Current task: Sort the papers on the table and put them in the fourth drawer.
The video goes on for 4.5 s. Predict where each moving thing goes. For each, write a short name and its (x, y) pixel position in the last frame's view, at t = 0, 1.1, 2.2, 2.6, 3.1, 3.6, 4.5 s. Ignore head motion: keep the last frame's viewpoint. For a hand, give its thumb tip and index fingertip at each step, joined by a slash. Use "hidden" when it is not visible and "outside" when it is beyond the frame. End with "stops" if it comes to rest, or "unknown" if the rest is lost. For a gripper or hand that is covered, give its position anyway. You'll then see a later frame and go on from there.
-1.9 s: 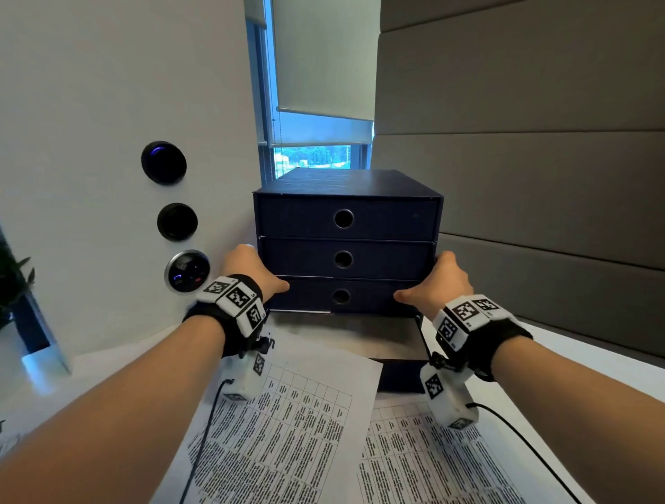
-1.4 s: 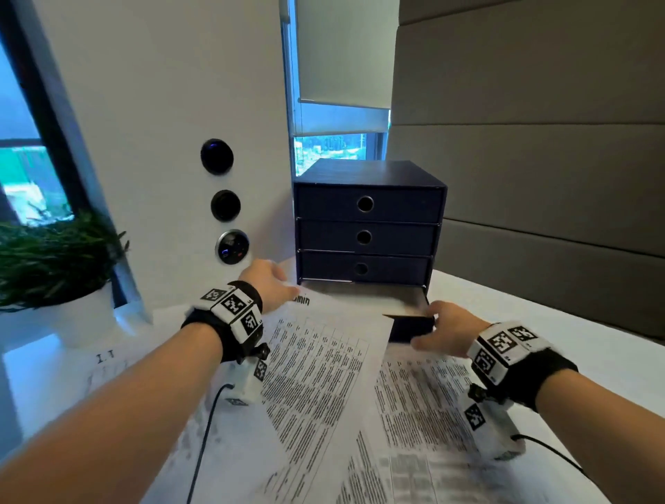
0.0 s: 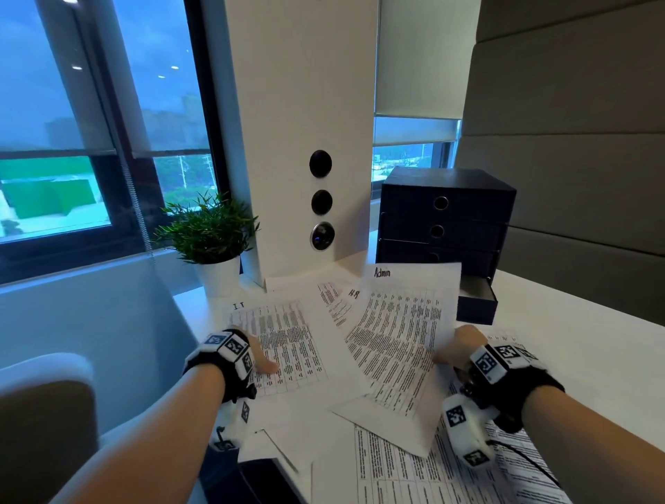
stack of printed white papers: (353, 348) (395, 340) (397, 368) (392, 372) (402, 370) (400, 364) (390, 301)
left hand: (279, 350)/(241, 332) (322, 338)/(317, 332) (290, 344)/(280, 348) unknown
right hand: (436, 357)/(448, 354) (494, 349)/(495, 350) (520, 402)/(537, 394) (505, 405)/(518, 393) (542, 395)/(553, 388) (535, 386)/(541, 375) (600, 267)/(575, 273)

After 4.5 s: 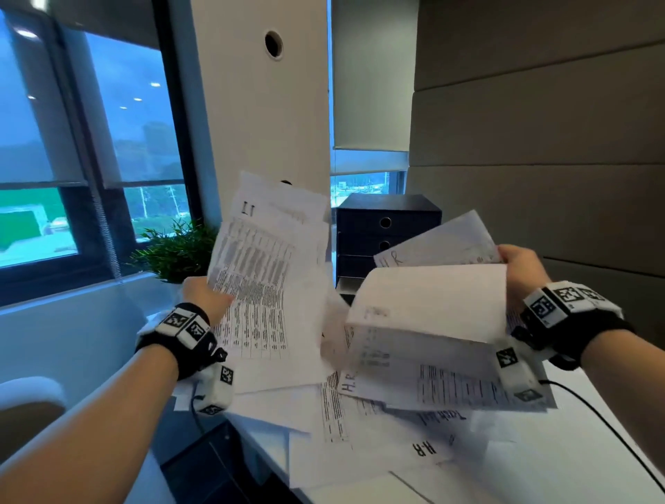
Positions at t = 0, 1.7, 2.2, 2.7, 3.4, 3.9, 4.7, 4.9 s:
stack of printed white papers: (348, 307) (360, 259) (397, 286) (398, 306) (401, 331) (403, 296) (402, 267) (402, 270)
left hand: (230, 300)/(228, 298) (276, 254)/(255, 264) (336, 279)/(308, 289) (345, 289)/(326, 288) (364, 318)/(325, 312) (364, 278)/(337, 267) (374, 279)/(354, 258) (380, 284)/(348, 259)
right hand: (487, 263)/(474, 268) (482, 287)/(482, 279) (476, 296)/(464, 286) (472, 308)/(460, 303) (462, 338)/(463, 329) (466, 286)/(467, 277) (477, 286)/(461, 242) (491, 277)/(458, 248)

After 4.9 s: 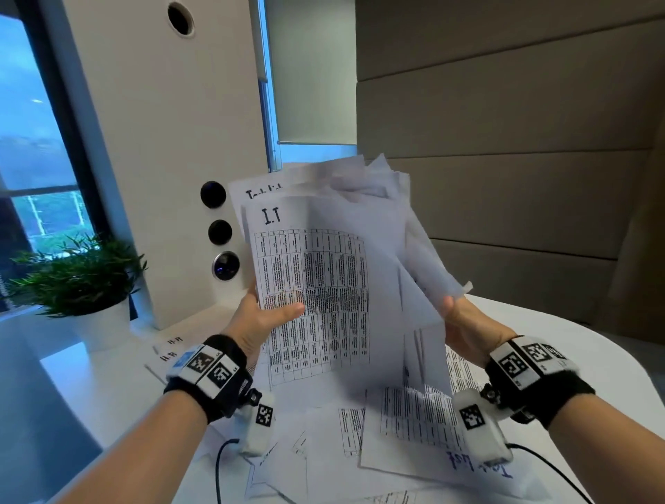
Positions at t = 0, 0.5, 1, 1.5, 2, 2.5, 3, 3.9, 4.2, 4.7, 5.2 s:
stack of printed white papers: (338, 286) (348, 274) (337, 286) (326, 297) (342, 298) (342, 279) (338, 334) (345, 360) (358, 367) (362, 372) (364, 351)
left hand: (314, 304)/(282, 272) (301, 289)/(288, 271) unknown
right hand: (433, 294)/(398, 256) (418, 283)/(399, 257) unknown

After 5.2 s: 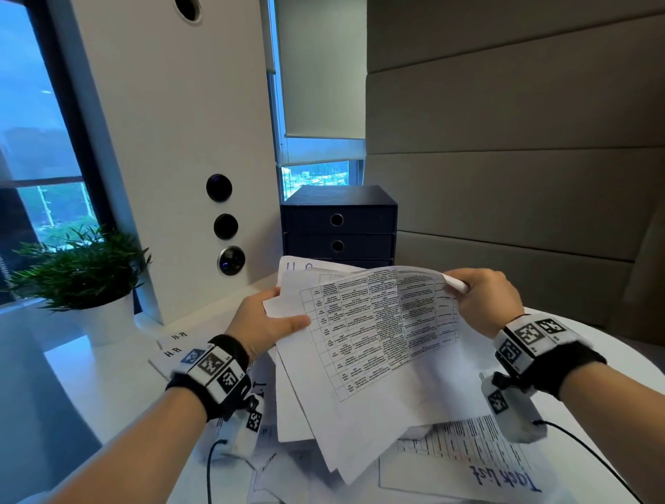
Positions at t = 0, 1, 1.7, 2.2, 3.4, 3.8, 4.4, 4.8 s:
stack of printed white papers: (374, 353) (356, 327) (371, 286) (380, 286) (402, 292) (411, 294) stops
left hand: (312, 320)/(302, 298) (314, 272)/(299, 236) (306, 295)/(293, 295) (334, 289)/(309, 262) (346, 281)/(289, 266) (327, 261)/(309, 251) (369, 280)/(328, 254) (345, 306)/(359, 296)
right hand: (454, 289)/(439, 296) (388, 293)/(369, 235) (432, 250)/(435, 241) (419, 275)/(428, 251) (443, 265)/(443, 262) (455, 270)/(456, 256) (449, 278)/(458, 274) (444, 258)/(458, 252)

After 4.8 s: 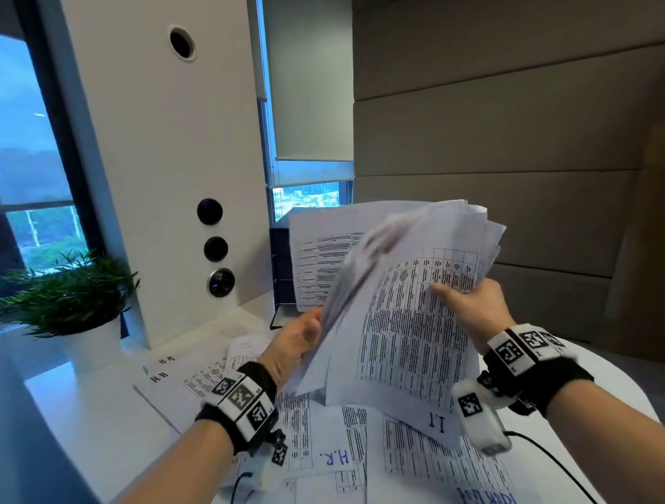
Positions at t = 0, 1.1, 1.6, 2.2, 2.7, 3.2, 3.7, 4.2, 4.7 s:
stack of printed white papers: (395, 312) (366, 306) (359, 306) (352, 316) (354, 317) (357, 307) (343, 290) (356, 291) (362, 325)
left hand: (328, 329)/(344, 318) (309, 296)/(298, 300) (296, 295)/(291, 289) (289, 283)/(283, 273) (305, 285)/(305, 283) (308, 276)/(298, 266) (289, 267)/(276, 259) (306, 269)/(267, 254) (320, 283)/(286, 252)
right hand: (424, 280)/(438, 273) (438, 293)/(420, 296) (447, 285)/(440, 284) (429, 256)/(429, 261) (415, 256)/(433, 266) (395, 205)/(382, 219) (386, 273)/(375, 255) (399, 266)/(401, 248) (402, 269)/(430, 238)

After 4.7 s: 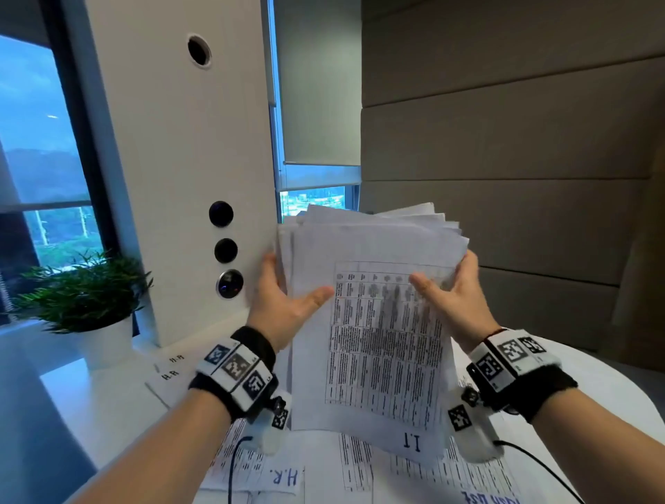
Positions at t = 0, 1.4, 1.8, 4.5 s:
stack of printed white papers: (372, 327) (402, 430) (400, 423) (419, 385)
left hand: (332, 286)/(299, 254) (328, 423)/(312, 419) (322, 421)/(315, 412) (238, 411)/(227, 406)
right hand: (412, 274)/(440, 243) (460, 417)/(469, 415) (454, 408)/(464, 405) (474, 384)/(475, 383)

